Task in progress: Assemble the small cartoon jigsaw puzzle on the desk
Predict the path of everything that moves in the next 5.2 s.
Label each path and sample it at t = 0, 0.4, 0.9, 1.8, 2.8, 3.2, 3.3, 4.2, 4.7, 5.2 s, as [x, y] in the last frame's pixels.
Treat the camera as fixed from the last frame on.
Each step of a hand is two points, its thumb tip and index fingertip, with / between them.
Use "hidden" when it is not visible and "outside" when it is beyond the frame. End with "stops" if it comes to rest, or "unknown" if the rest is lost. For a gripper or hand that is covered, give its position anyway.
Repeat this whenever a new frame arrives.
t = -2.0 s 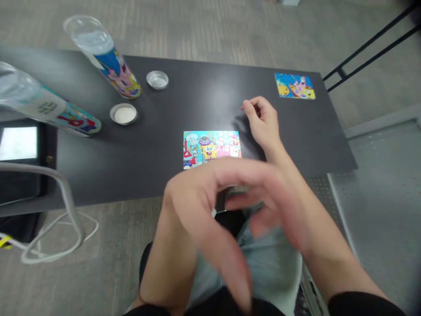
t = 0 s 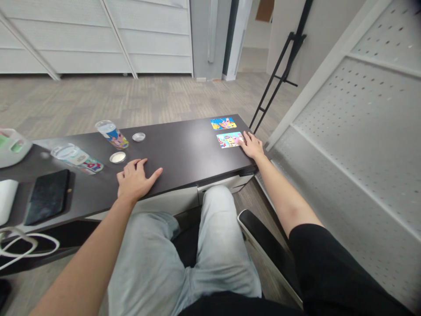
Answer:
dark blue cartoon jigsaw puzzle: [223, 123] [223, 123] [223, 124] [168, 162] [164, 167] stops
left hand: [160, 167]/[150, 159] [161, 166]/[149, 159] [160, 168]/[150, 157] [164, 172]/[150, 160] [168, 183]/[155, 160] [166, 181]/[160, 157] [165, 181]/[161, 162] [169, 161]/[166, 154] [181, 174]/[168, 151] [181, 176]/[171, 154]
right hand: [240, 140]/[243, 133] [240, 144]/[243, 138] [230, 132]/[234, 127] [174, 167]/[178, 154] [176, 159]/[184, 152] [178, 157]/[185, 152] stops

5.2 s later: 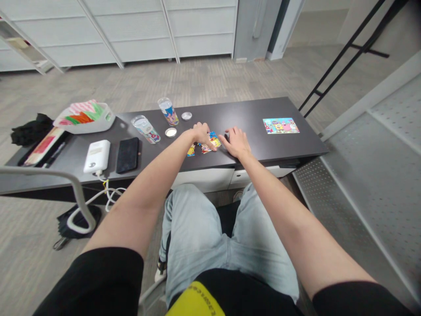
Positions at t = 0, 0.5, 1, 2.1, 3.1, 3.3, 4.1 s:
left hand: [220, 155]/[211, 133] [217, 154]/[212, 137] [213, 149]/[210, 137] [203, 141]/[200, 132] [205, 138]/[203, 132] [210, 144]/[205, 136] [208, 143]/[203, 145]

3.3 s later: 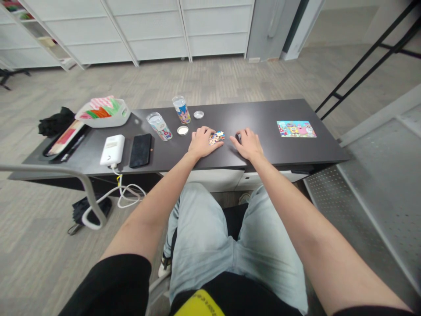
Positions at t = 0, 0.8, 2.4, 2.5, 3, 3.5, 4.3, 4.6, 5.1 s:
dark blue cartoon jigsaw puzzle: [215, 139] [216, 139] [208, 144] stops
clear tube with dark blue cartoon label: [182, 110] [182, 110] hidden [200, 110] [203, 117] stops
handful of jigsaw pieces: hidden hidden [185, 133] [184, 131] [185, 93] [186, 96] [189, 98] [190, 98] [192, 101]
left hand: [221, 144]/[216, 135] [219, 142]/[214, 144] [184, 112]/[184, 132] [180, 109]/[182, 130] [168, 63]/[180, 86] [168, 73]/[184, 94] [175, 74]/[186, 97] [176, 76]/[189, 96] [184, 74]/[189, 97]

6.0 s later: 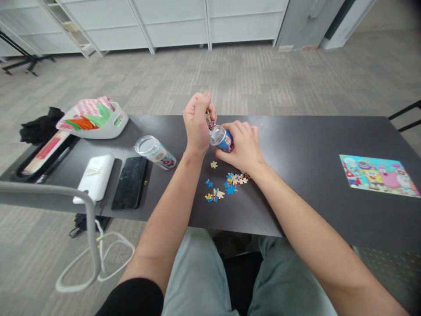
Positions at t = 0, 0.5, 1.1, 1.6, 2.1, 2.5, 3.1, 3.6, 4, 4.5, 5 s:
clear tube with dark blue cartoon label: [222, 139] [223, 139] [223, 138] [223, 139] [240, 125] [246, 122] [244, 123] [242, 124] [238, 128] [241, 123] [240, 122]
silver metal lid: [215, 131] [215, 131] [215, 131] [215, 131] [215, 131] [215, 131] [216, 130] [214, 113] [228, 125] [208, 120] [210, 136]
left hand: [196, 79]/[207, 112] [202, 79]/[210, 112] [211, 83]/[209, 113] [193, 77]/[209, 117] [197, 108]/[203, 103] [206, 130]/[207, 129] [218, 134]/[215, 127] [216, 125]/[218, 102] [222, 129]/[242, 115] [212, 131]/[208, 115] [219, 146]/[214, 135]
right hand: [219, 149]/[217, 132] [219, 148]/[218, 131] [219, 148]/[218, 132] [219, 148]/[218, 132] [230, 131]/[236, 117] [236, 128]/[243, 115] [235, 129]/[241, 116] [238, 134]/[240, 117] [236, 137]/[237, 120] [235, 133]/[238, 116] [231, 127]/[236, 117]

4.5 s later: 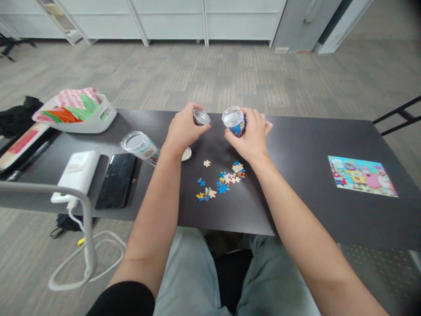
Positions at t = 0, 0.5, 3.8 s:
dark blue cartoon jigsaw puzzle: [221, 182] [221, 182] [233, 190]
silver metal lid: [201, 118] [203, 134] [209, 144]
left hand: [204, 129]/[201, 112] [211, 144]/[207, 133] [233, 151]/[219, 175]

